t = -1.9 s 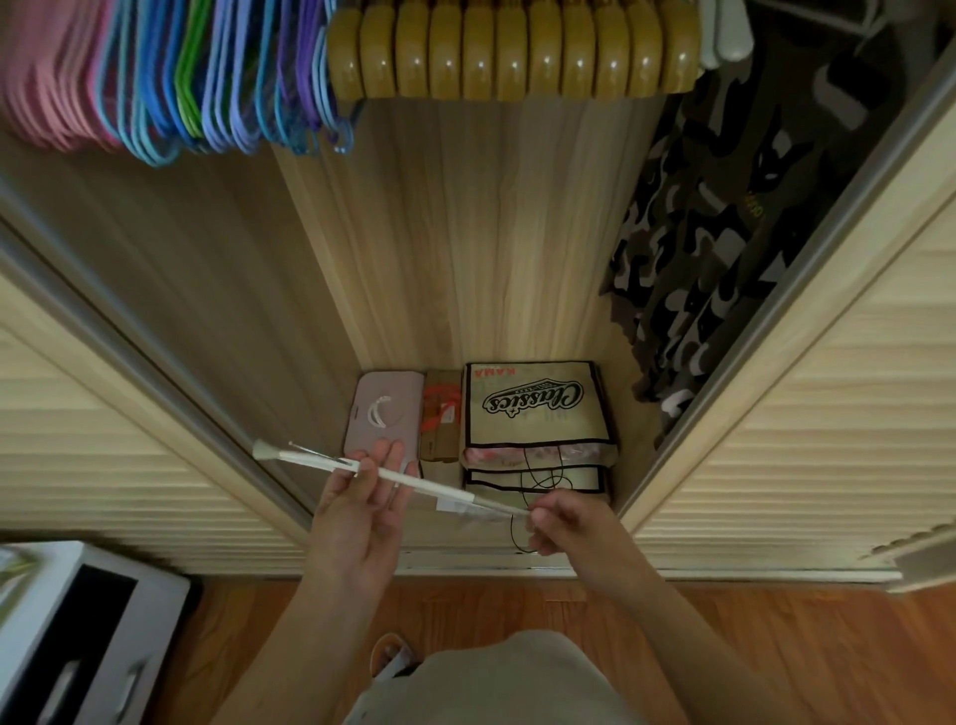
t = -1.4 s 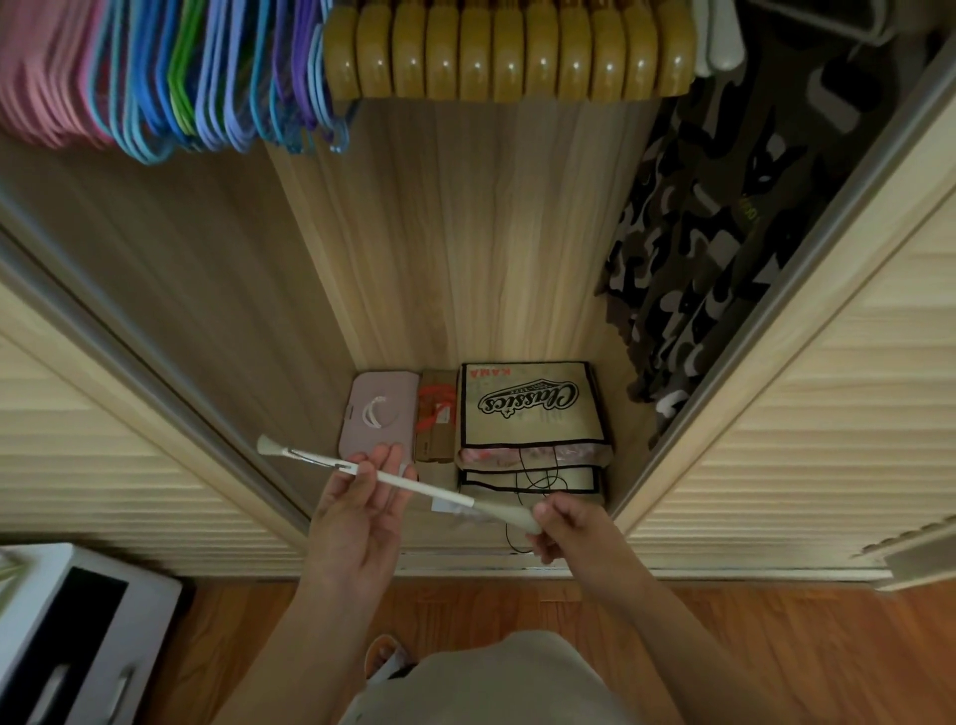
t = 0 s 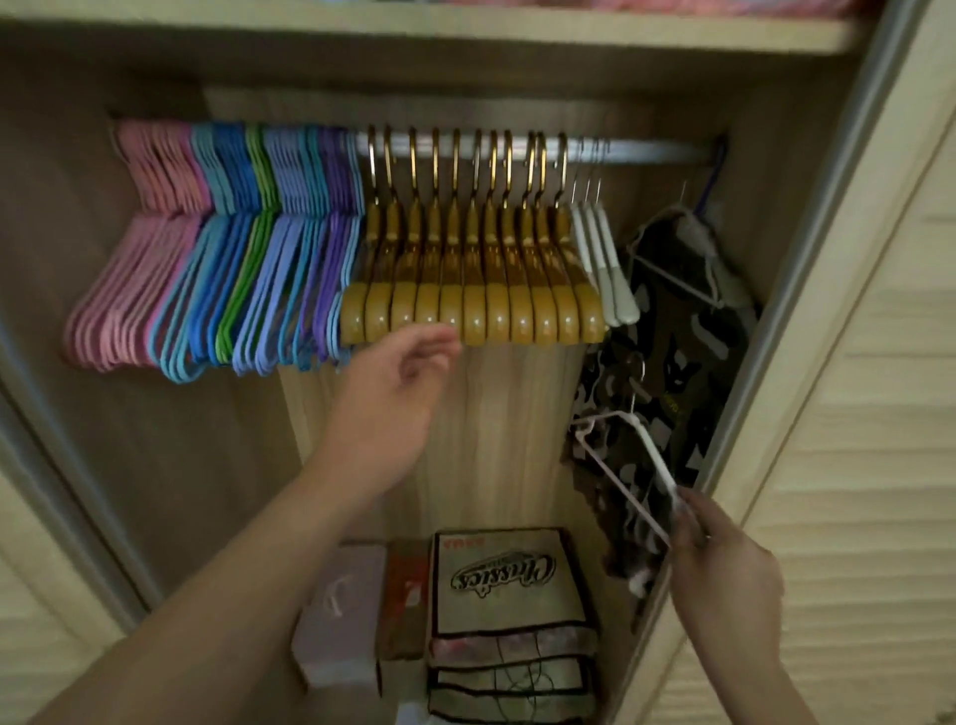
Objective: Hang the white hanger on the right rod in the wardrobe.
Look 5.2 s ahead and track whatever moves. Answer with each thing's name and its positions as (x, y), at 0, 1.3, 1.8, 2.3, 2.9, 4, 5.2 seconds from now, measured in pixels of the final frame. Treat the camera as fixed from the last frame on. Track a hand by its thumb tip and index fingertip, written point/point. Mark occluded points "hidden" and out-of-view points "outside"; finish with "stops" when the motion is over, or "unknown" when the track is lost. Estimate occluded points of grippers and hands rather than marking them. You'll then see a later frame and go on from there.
white hanger: (635, 456) (629, 260) (631, 276) stops
white hanger: (675, 257) (675, 257) (673, 259) (671, 261) (674, 262) outside (374, 681)
left hand: (444, 351)/(464, 321) (457, 147)/outside (455, 149)/outside (455, 149)/outside (456, 156)/outside outside (329, 674)/(323, 661)
right hand: (684, 512)/(678, 492) (696, 230)/(682, 250) (691, 299)/(693, 293) (688, 301)/(700, 267) (676, 265)/(674, 259) (539, 669)/(538, 622) (518, 713)/outside

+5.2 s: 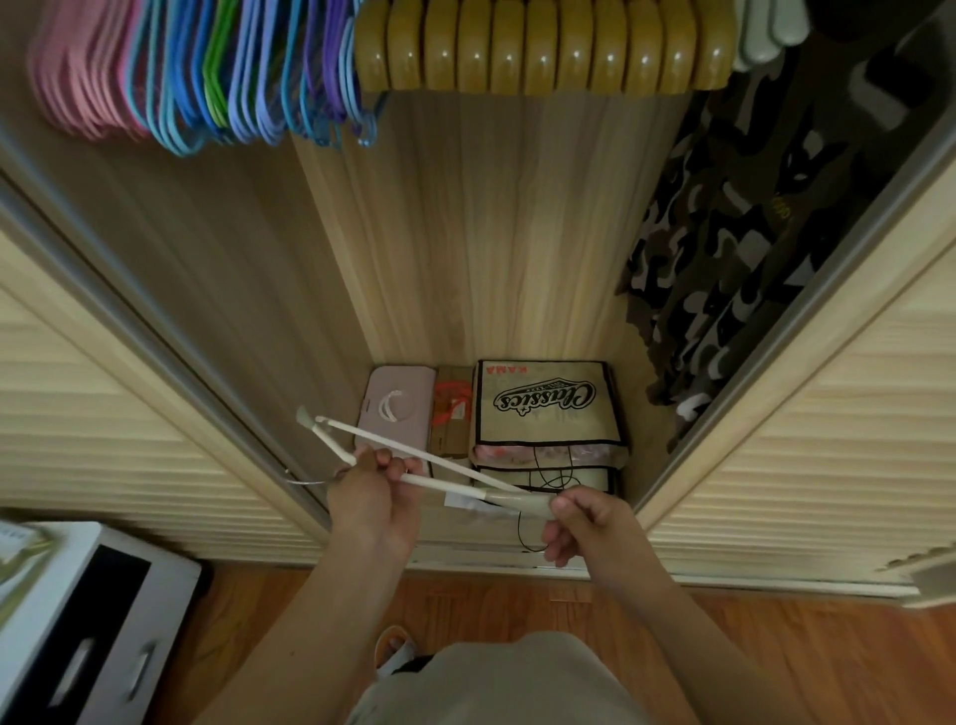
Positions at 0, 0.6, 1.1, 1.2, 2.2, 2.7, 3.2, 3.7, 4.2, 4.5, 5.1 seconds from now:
white hanger: (789, 18) (789, 18) (789, 18) (789, 18) (789, 18) (789, 18) (789, 18) (789, 18) outside outside outside
white hanger: (423, 468) (440, 466) (486, 468) (485, 467) hidden hidden hidden hidden hidden hidden hidden
left hand: (379, 456)/(373, 445) (424, 433)/(440, 432) (434, 409)/(400, 367) (435, 407)/(402, 364) outside outside outside outside outside outside outside
right hand: (557, 501)/(548, 527) (521, 517)/(507, 491) (548, 507)/(539, 500) (550, 505)/(543, 502) (948, 2)/outside outside outside outside outside (853, 2)/outside outside

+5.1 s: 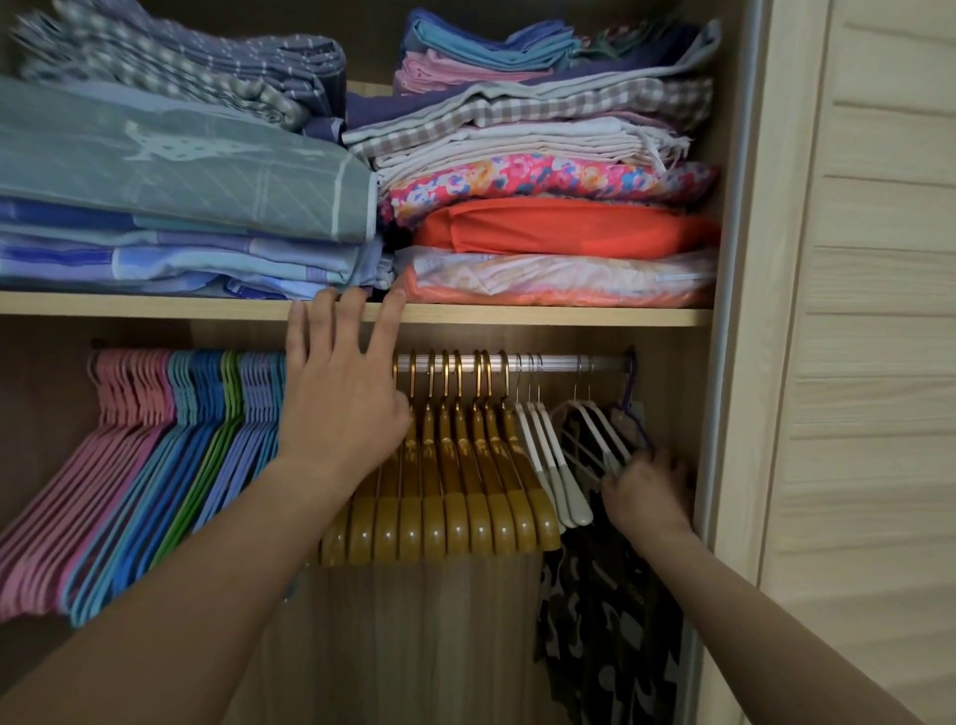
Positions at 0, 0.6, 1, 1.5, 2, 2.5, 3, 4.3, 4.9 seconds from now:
white hanger: (597, 442) (612, 461) stops
pair of white hangers: (557, 468) (551, 457) (557, 466) (558, 467) (568, 468) (596, 462) stops
white hanger: (536, 463) (536, 463) (536, 463) (536, 463) (536, 463) (536, 463) (539, 469) (586, 468) (586, 468)
left hand: (392, 389)/(387, 285) (394, 390)/(390, 284) (394, 389)/(389, 286) (396, 389)/(389, 285) (393, 390)/(390, 284) (393, 390)/(389, 285) (393, 390)/(389, 285) (394, 390)/(387, 288) (446, 499)/(447, 425)
right hand: (609, 467)/(635, 467) (553, 494)/(560, 452) (564, 502)/(576, 497) (565, 508)/(572, 505) (573, 510)/(573, 509) (596, 500)/(599, 508) (549, 516)/(537, 520) (543, 505)/(520, 521) (478, 497)/(488, 490)

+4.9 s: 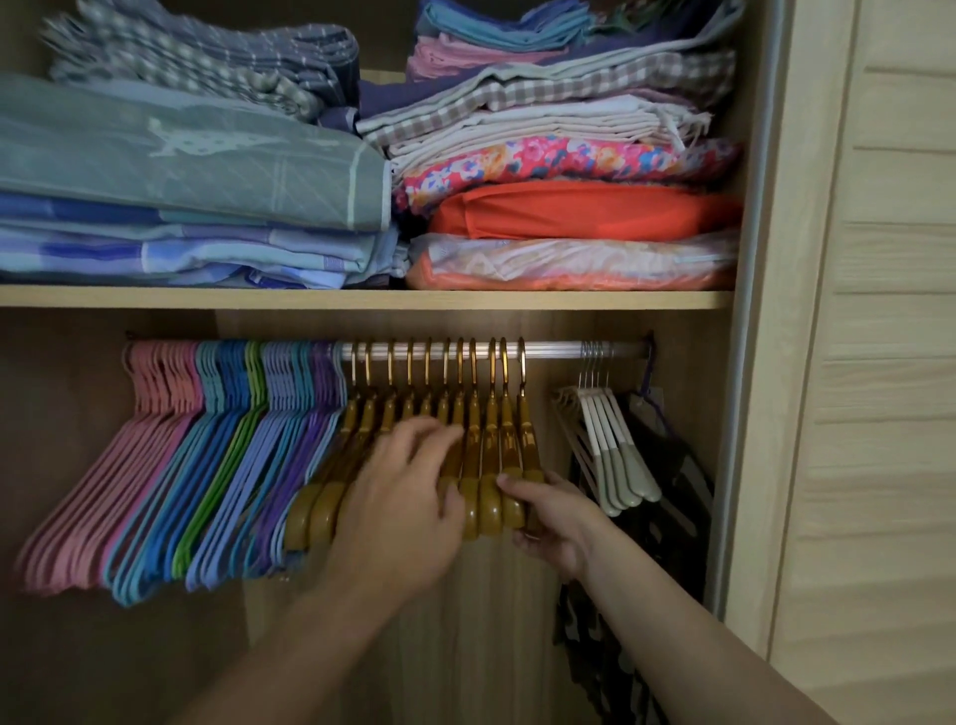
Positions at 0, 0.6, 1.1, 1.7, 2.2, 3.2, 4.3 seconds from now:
bunch of wooden hangers: (508, 460) (512, 459) (552, 458) (584, 461) stops
bunch of wooden hangers: (436, 433) (436, 433) (436, 433) (436, 433) (421, 472) (492, 462) (502, 466)
bunch of wooden hangers: (336, 475) (336, 475) (336, 475) (336, 475) (336, 475) (336, 475) (357, 482)
left hand: (462, 482)/(463, 410) (513, 522)/(510, 483) (564, 538)/(557, 483) (418, 562)/(419, 562) (440, 492)/(437, 492) (508, 497)/(501, 488) (351, 499)/(380, 518)
right hand: (495, 481)/(504, 474) (494, 495)/(499, 489) (537, 490)/(544, 488) (540, 555)/(552, 568) (457, 485)/(478, 480) (527, 482)/(537, 489) (408, 558)/(392, 578)

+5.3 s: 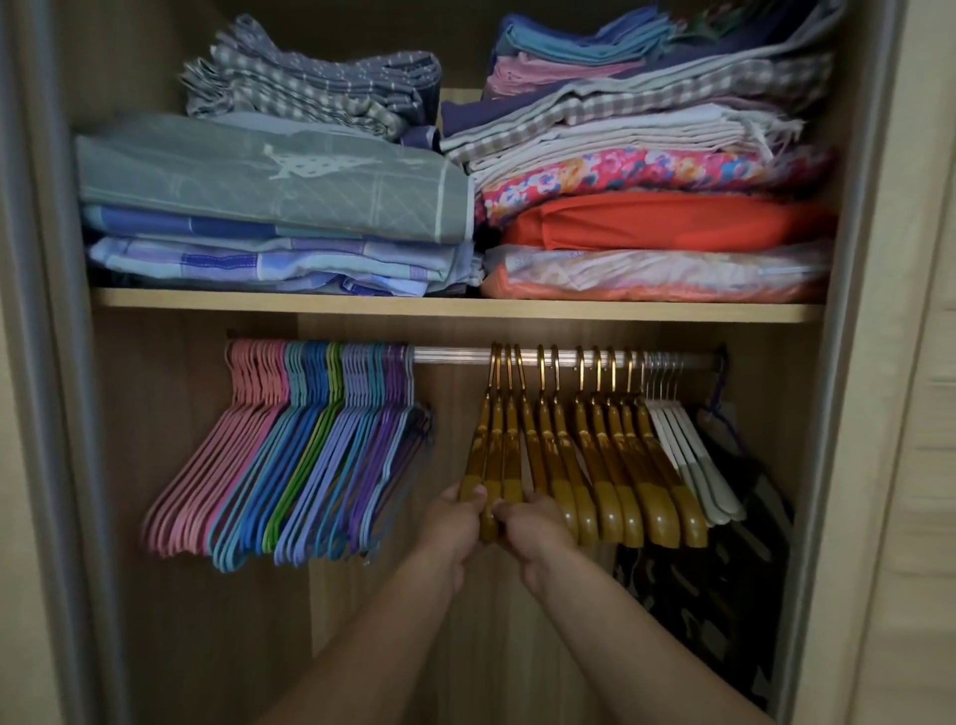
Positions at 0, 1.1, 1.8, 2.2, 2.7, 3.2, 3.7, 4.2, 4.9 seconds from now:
bunch of wooden hangers: (496, 468) (483, 444) (509, 465) stops
light blue wire hangers: (388, 463) (388, 463) (385, 448) (399, 443) (400, 445) (360, 471) stops
bunch of blue, green and purple hangers: (314, 460) (316, 460) (311, 455) (307, 458) (307, 460) (302, 458) (312, 457) (341, 458) (314, 462)
left hand: (483, 491)/(490, 480) (277, 512)/(266, 479) (267, 536)/(263, 478) (277, 533)/(264, 476) (275, 518)/(263, 468) (278, 518)/(260, 463) (292, 523)/(288, 463) (337, 522)/(329, 459) (232, 493)/(231, 451)
right hand: (485, 507)/(492, 494) (443, 512)/(450, 468) (355, 517)/(380, 483) (420, 530)/(419, 460) (438, 514)/(449, 454) (352, 492)/(399, 458) (344, 506)/(358, 470) (386, 508)/(406, 466) (379, 522)/(394, 467)

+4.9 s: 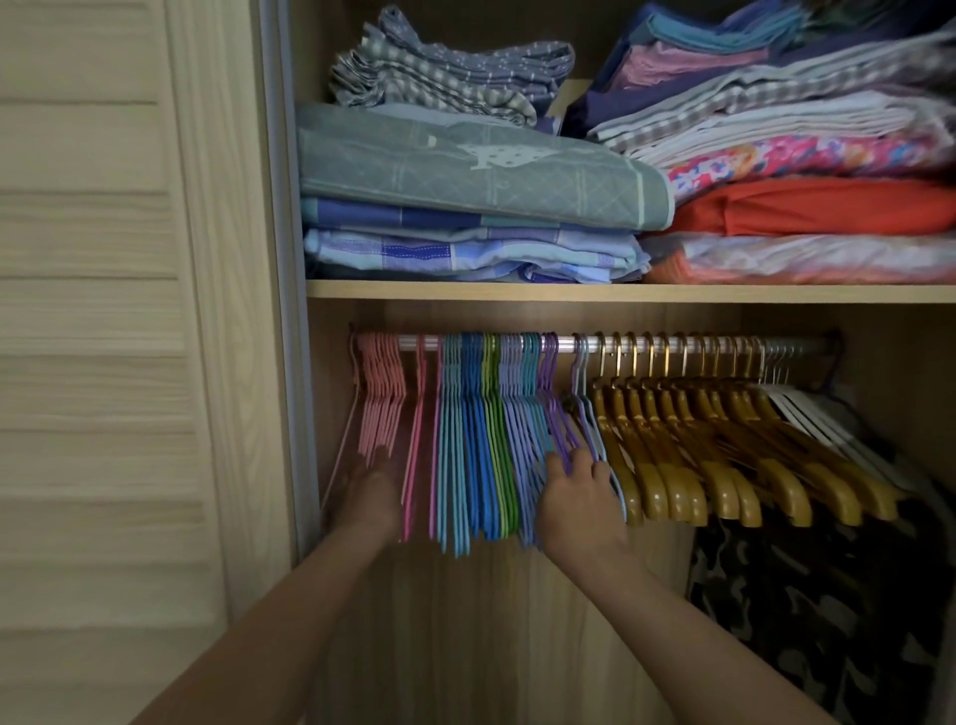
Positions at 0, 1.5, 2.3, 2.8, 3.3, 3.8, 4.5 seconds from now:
light blue wire hangers: (597, 441) (592, 443) (608, 437) (626, 439) (621, 441) (579, 441) (579, 441)
bunch of blue, green and purple hangers: (496, 448) (498, 453) (509, 452) (538, 447) (584, 457) (584, 457) (508, 448)
bunch of pink hangers: (382, 433) (415, 446) (398, 441) (407, 443) (389, 443) stops
louvered sliding wardrobe door: (134, 371) (134, 371) (134, 371) (134, 371) (134, 371) outside (8, 403)
left hand: (388, 482)/(375, 441) (379, 486)/(393, 488) (365, 470)/(376, 450) (502, 525)/(479, 469) (466, 642)/(448, 575) (292, 500)/(232, 500) (319, 496)/(226, 513)
right hand: (555, 505)/(557, 452) (530, 493)/(542, 459) (581, 531)/(562, 462) (621, 523)/(604, 459) (668, 578)/(636, 509) (669, 571)/(639, 508) (516, 579)/(489, 523)

